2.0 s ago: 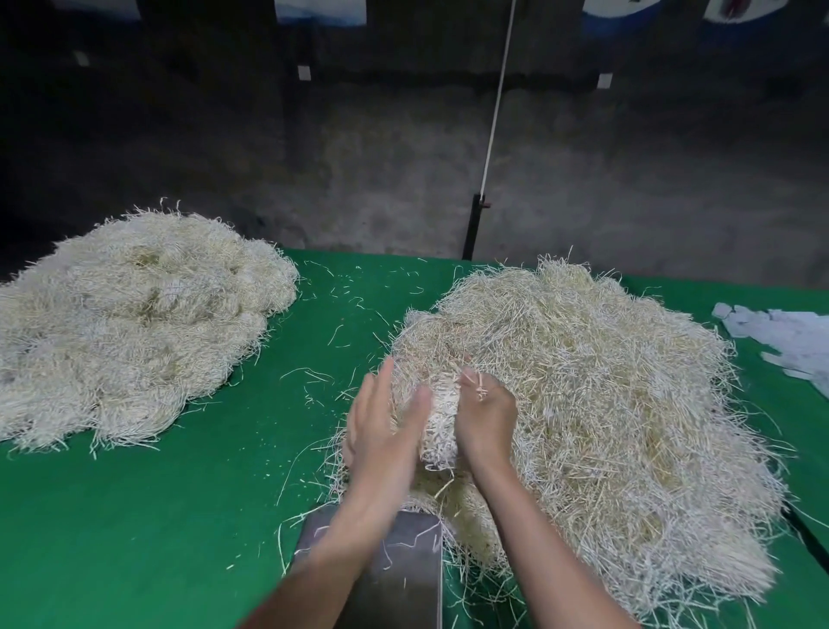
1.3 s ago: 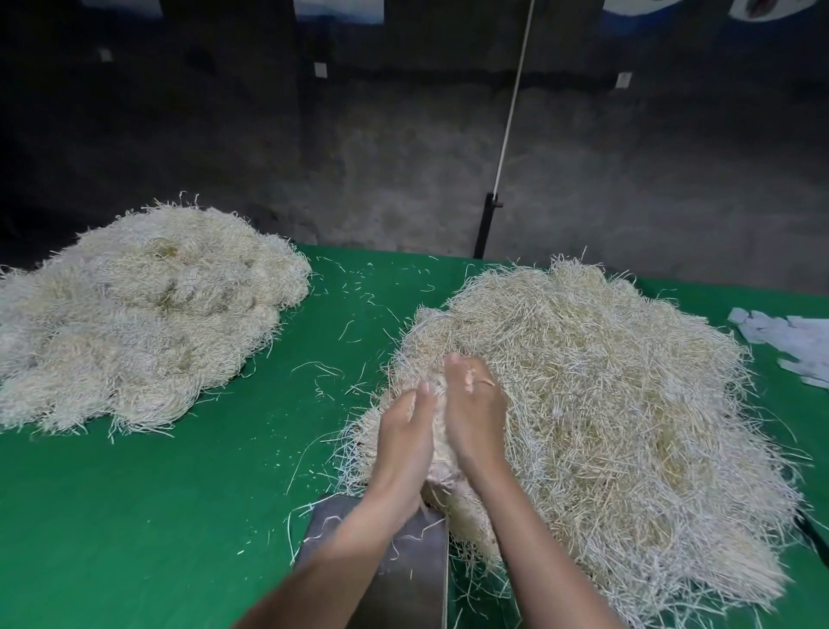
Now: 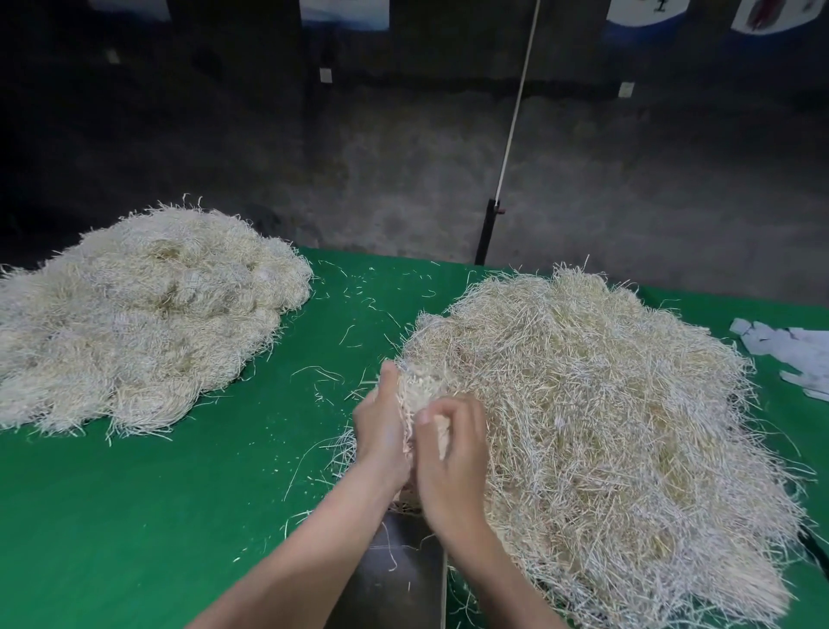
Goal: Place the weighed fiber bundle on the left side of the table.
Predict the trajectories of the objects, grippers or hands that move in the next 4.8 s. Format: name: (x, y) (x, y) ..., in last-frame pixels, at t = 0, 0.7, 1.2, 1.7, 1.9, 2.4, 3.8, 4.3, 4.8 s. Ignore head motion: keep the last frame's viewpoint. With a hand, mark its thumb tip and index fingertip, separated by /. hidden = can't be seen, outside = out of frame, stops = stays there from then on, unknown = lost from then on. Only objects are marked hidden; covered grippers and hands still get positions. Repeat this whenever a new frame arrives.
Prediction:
pale fiber bundle: (417, 421) (431, 448) (446, 417) (406, 442) (425, 494) (420, 497) (392, 459) (198, 429) hidden
left hand: (396, 362)/(410, 378) (424, 383)/(440, 409) (438, 415)/(406, 406) (397, 413)/(410, 422) (402, 445)/(418, 465) (425, 409)/(428, 405) (358, 447)/(362, 447) (198, 446)/(200, 438) unknown
right hand: (416, 409)/(418, 417) (451, 392)/(446, 423) (488, 376)/(475, 377) (423, 425)/(408, 459) (442, 438)/(428, 450) (430, 415)/(408, 418) (396, 429)/(435, 403) unknown

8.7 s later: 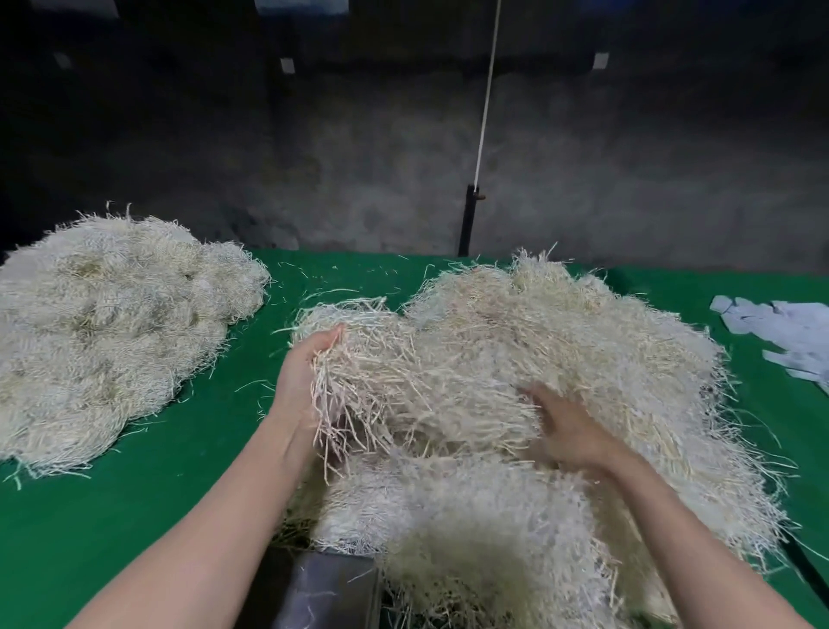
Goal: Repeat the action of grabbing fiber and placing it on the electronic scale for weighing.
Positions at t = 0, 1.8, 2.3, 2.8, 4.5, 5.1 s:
pale fiber bundle: (363, 374) hidden hidden (402, 402) (428, 405) hidden

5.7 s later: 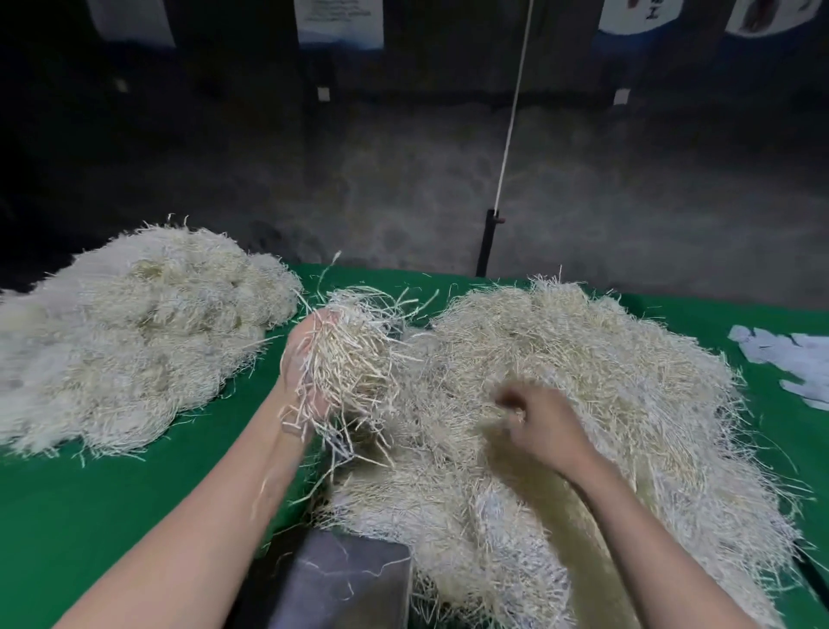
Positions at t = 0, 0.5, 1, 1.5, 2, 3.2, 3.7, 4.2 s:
pale fiber bundle: hidden (350, 448) (384, 420) (343, 455) (352, 521) (329, 594) (331, 601) (331, 601)
right hand: (497, 406)/(484, 393) (381, 434)/(355, 423) (379, 394)/(356, 396) (304, 494)/(292, 481) (298, 476)/(324, 424) (325, 628)/(328, 539) (346, 566)/(342, 520) (354, 576)/(340, 535)

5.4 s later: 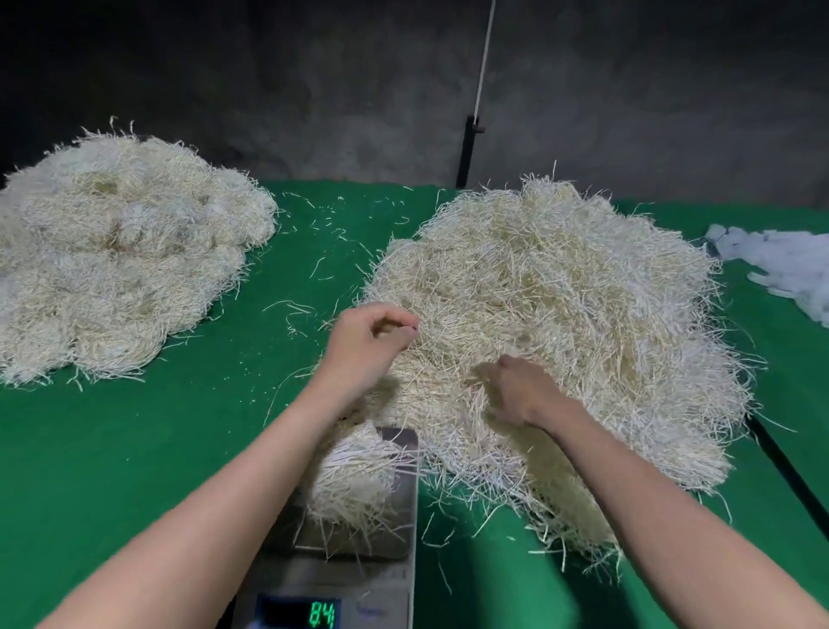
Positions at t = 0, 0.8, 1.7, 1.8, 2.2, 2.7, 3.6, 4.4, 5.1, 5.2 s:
small tuft of pale fiber: hidden (503, 327) (441, 277) (427, 277) (457, 269) (478, 346) (409, 260) (460, 324) (317, 291) (323, 305)
left hand: (416, 329)/(423, 320) (517, 297)/(511, 296) (449, 256)/(447, 244) (437, 257)/(437, 244) (474, 254)/(465, 243) (496, 371)/(463, 358) (367, 200)/(373, 222) (466, 360)/(434, 349) (321, 258)/(303, 246) (337, 281)/(350, 266)
right hand: (493, 404)/(473, 371) (517, 368)/(523, 344) (506, 391)/(503, 362) (503, 394)/(507, 365) (436, 328)/(482, 237) (475, 355)/(470, 325) (547, 386)/(546, 365) (465, 317)/(459, 305) (500, 375)/(502, 366) (463, 342)/(459, 301)

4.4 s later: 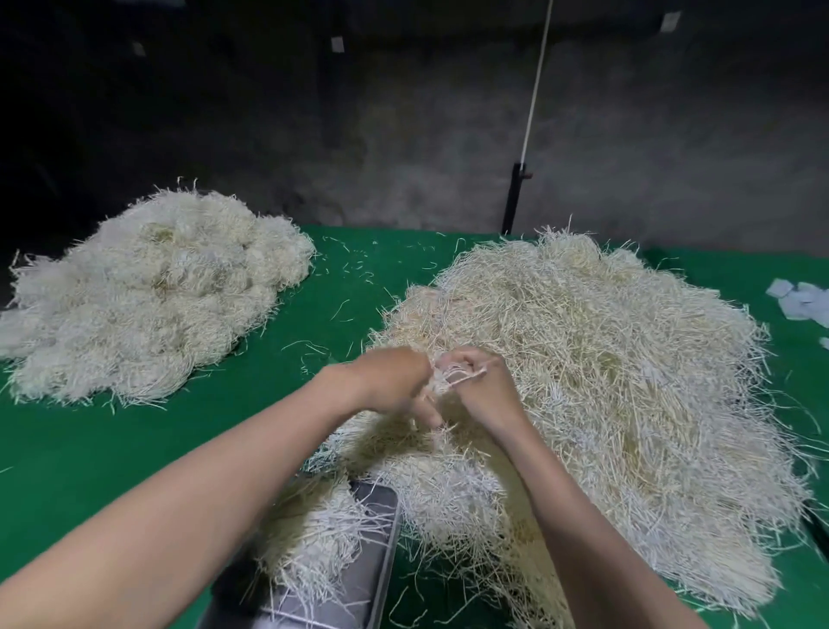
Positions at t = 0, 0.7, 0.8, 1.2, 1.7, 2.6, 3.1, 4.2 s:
pale fiber bundle: (315, 536) (315, 536) (315, 536) (315, 536) (315, 536) (276, 535) (246, 548) (246, 548)
small tuft of pale fiber: (438, 383) (291, 343) (296, 357) (284, 416) (278, 461) hidden hidden hidden
left hand: (440, 422)/(409, 407) (296, 312)/(284, 299) (308, 335)/(328, 319) (266, 387)/(298, 388) (254, 456)/(252, 443) (267, 495)/(269, 477) (236, 445)/(241, 443) (241, 448)/(246, 454)
right hand: (445, 375)/(437, 363) (490, 438)/(493, 429) (440, 402)/(442, 357) (316, 396)/(286, 372) (350, 484)/(319, 487) (278, 535)/(279, 473) (317, 476)/(314, 434) (293, 497)/(288, 448)

